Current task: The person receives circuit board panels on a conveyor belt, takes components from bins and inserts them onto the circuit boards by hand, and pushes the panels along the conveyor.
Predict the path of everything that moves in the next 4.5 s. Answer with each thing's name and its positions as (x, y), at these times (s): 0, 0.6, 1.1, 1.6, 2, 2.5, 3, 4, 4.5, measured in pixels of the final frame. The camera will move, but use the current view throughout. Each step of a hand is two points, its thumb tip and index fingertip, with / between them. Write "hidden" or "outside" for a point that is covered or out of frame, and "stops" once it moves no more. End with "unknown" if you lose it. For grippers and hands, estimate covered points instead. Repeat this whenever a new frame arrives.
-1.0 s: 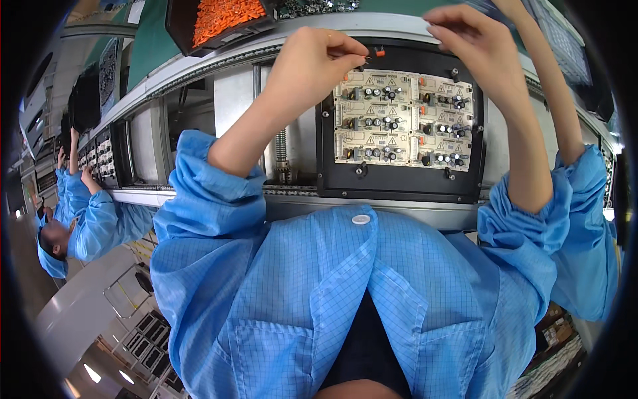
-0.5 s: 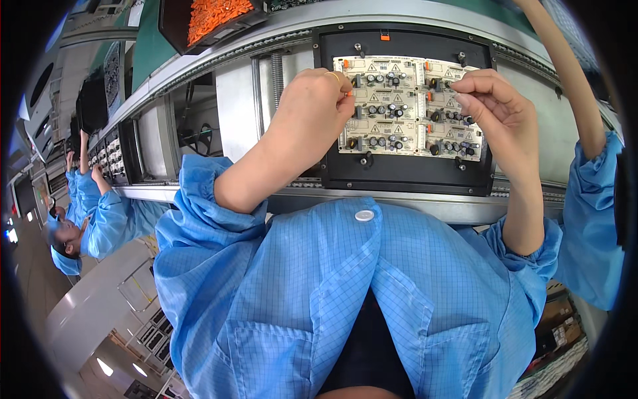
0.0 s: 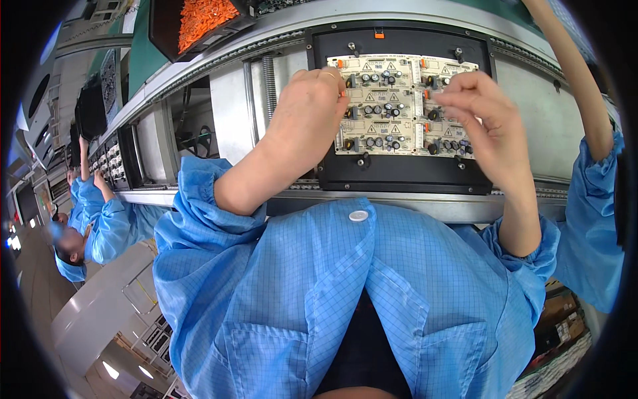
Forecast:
small orange capacitor: (379, 35) hidden hidden (346, 122) (350, 121) (363, 157) (413, 120) (385, 122) (389, 122)
small dark component: (436, 100) (406, 111) (400, 114) hidden hidden hidden hidden hidden hidden
left hand: (344, 99)/(337, 94) (369, 38)/(372, 39) (372, 43)/(375, 39) (344, 128)/(338, 125) (346, 125)/(339, 128) (361, 161)/(366, 161) (145, 172)/(135, 177) (155, 184)/(152, 178) (161, 185)/(156, 177)
right hand: (452, 113)/(442, 98) (424, 125)/(411, 103) (420, 125)/(407, 107) (463, 110)/(472, 85) (493, 117)/(504, 92) (383, 167)/(371, 150) (431, 129)/(433, 122) (385, 128)/(398, 127) (388, 126)/(403, 128)

